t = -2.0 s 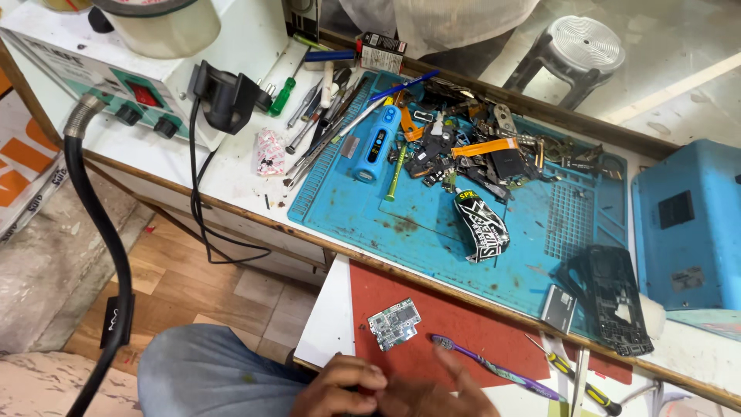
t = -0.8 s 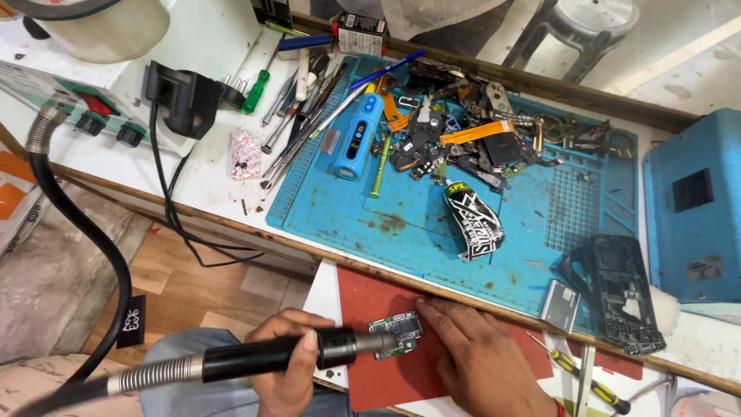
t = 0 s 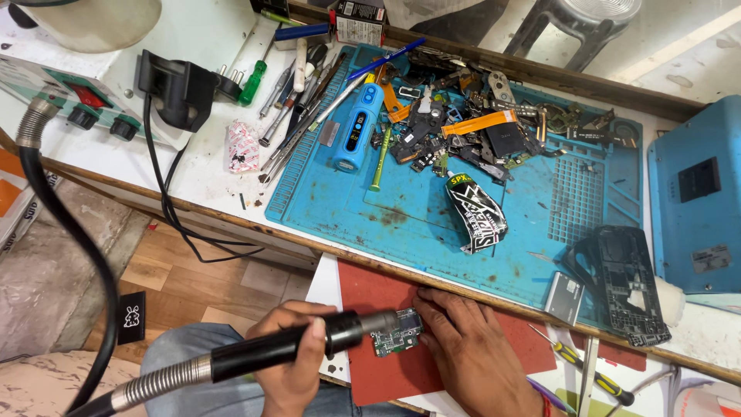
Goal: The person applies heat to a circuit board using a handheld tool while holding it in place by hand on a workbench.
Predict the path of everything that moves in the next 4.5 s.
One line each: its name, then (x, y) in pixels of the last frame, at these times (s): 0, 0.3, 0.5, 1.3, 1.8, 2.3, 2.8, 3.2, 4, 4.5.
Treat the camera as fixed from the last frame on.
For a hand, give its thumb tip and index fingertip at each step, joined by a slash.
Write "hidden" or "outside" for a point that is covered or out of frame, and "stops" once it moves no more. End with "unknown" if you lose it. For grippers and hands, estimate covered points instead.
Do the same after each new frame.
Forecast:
black hot air gun handpiece: (295, 345) (303, 361) (292, 346) (295, 344) (293, 346) (292, 343) (293, 350) (306, 343) (310, 350) (306, 354)

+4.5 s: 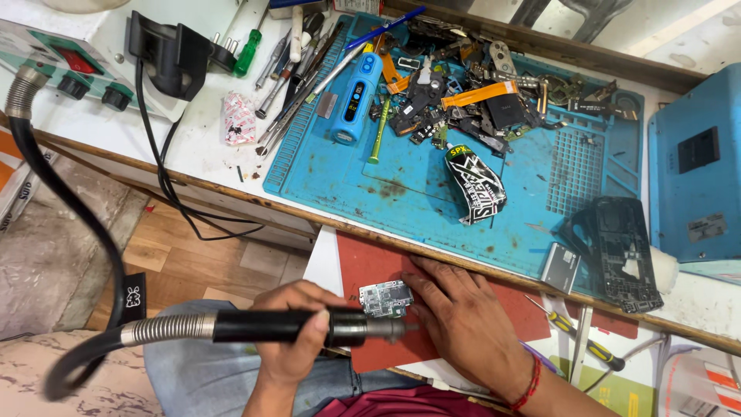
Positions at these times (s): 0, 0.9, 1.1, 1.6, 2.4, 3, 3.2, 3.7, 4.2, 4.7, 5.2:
black hot air gun handpiece: (303, 327) (284, 316) (295, 319) (295, 315) (295, 316) (305, 335) (299, 321) stops

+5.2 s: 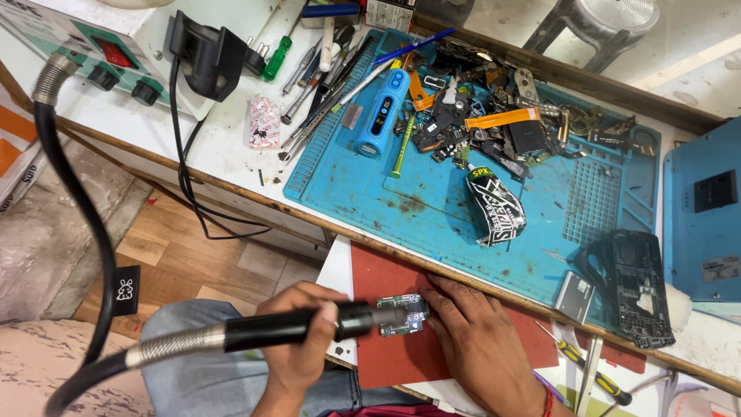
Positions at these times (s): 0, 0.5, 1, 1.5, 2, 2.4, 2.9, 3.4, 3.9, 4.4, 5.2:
black hot air gun handpiece: (310, 324) (312, 325) (298, 317) (298, 320) (304, 325) (316, 343) (319, 337) (312, 326) (302, 318) (295, 319) (309, 328)
left hand: (331, 313)/(322, 321) (339, 313)/(330, 321) (322, 302)/(318, 311) (323, 307)/(316, 311) (325, 310)/(322, 314) (332, 322)/(327, 326) (336, 320)/(327, 322) (329, 313)/(322, 321) (326, 304)/(320, 313) (322, 300)/(319, 314) (333, 315)/(326, 321)

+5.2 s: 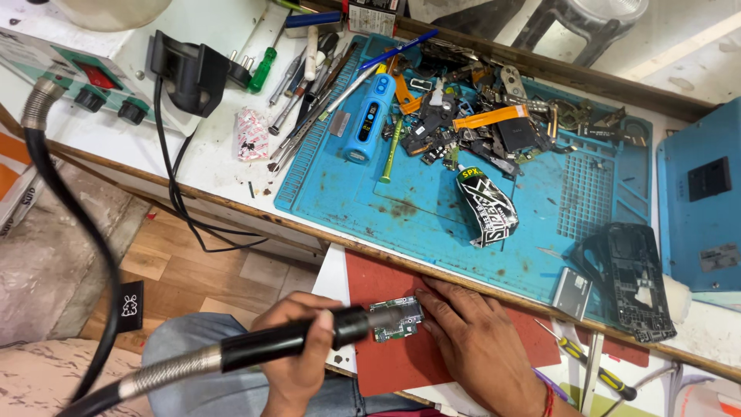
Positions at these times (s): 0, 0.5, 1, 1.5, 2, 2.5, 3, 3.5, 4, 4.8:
black hot air gun handpiece: (307, 335) (302, 335) (304, 334) (304, 333) (304, 331) (291, 326) (293, 329) (297, 328) (296, 331) (280, 329)
left hand: (329, 322)/(323, 327) (323, 319)/(322, 329) (328, 320)/(321, 330) (325, 319)/(321, 327) (327, 315)/(322, 326) (313, 310)/(311, 321) (315, 316)/(310, 323) (322, 314)/(317, 321) (318, 316)/(313, 324) (284, 315)/(290, 316)
right hand: (425, 324)/(422, 293) (425, 325)/(420, 290) (426, 325)/(420, 290) (424, 325)/(418, 289) (426, 322)/(419, 287) (425, 323)/(419, 288) (423, 326)/(419, 291) (423, 328)/(418, 291) (423, 327)/(417, 292) (424, 335)/(410, 302)

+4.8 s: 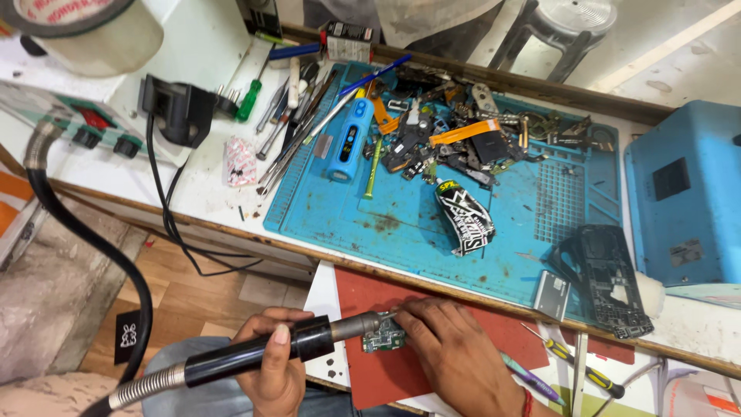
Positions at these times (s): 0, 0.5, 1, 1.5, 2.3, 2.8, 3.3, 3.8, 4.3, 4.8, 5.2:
black hot air gun handpiece: (276, 347) (281, 347) (288, 336) (307, 303) (320, 295) (320, 295) (323, 296) (321, 294) (320, 297) (321, 297) (317, 292)
small green circuit board: (386, 330) (430, 268) (425, 262) stops
black and white glue tube: (465, 217) (465, 217) (496, 180) stops
left hand: (278, 333)/(286, 333) (272, 331)/(280, 334) (280, 318)/(287, 318) (313, 283)/(311, 278) (331, 275)/(329, 277) (329, 277)/(328, 275) (340, 275)/(333, 276) (342, 280)/(331, 277) (333, 286)/(329, 283) (339, 283)/(333, 281) (330, 280)/(328, 277)
right hand: (417, 343)/(401, 312) (451, 284)/(451, 250) (489, 262)/(497, 227) (440, 285)/(449, 239) (455, 284)/(451, 237) (451, 275)/(451, 239) (451, 275)/(452, 240) (453, 275)/(450, 241) (448, 285)/(454, 234) (437, 286)/(453, 237) (438, 289)/(450, 239)

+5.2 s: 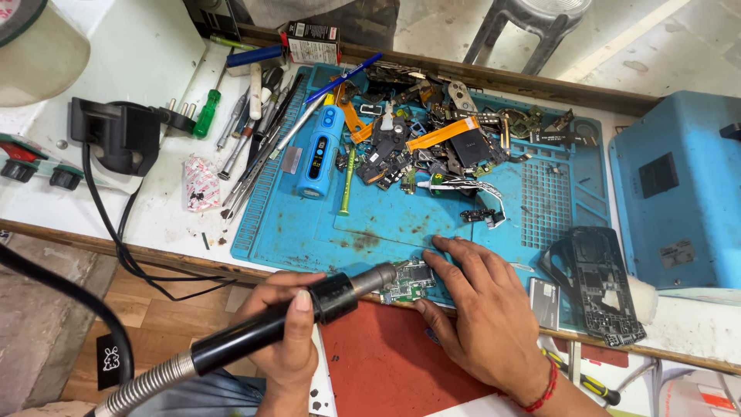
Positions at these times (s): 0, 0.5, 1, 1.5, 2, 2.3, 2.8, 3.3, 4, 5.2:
black hot air gun handpiece: (291, 317) (297, 314) (295, 315) (298, 319) (306, 333) (307, 335) (316, 336) (313, 334) (296, 325) (293, 317)
left hand: (304, 304)/(303, 298) (319, 304)/(310, 302) (314, 305)/(309, 301) (317, 309)/(310, 301) (330, 319)/(318, 309) (325, 313)/(314, 303) (334, 318)/(321, 307) (328, 314)/(319, 304) (311, 306)/(306, 302) (311, 304)/(310, 303)

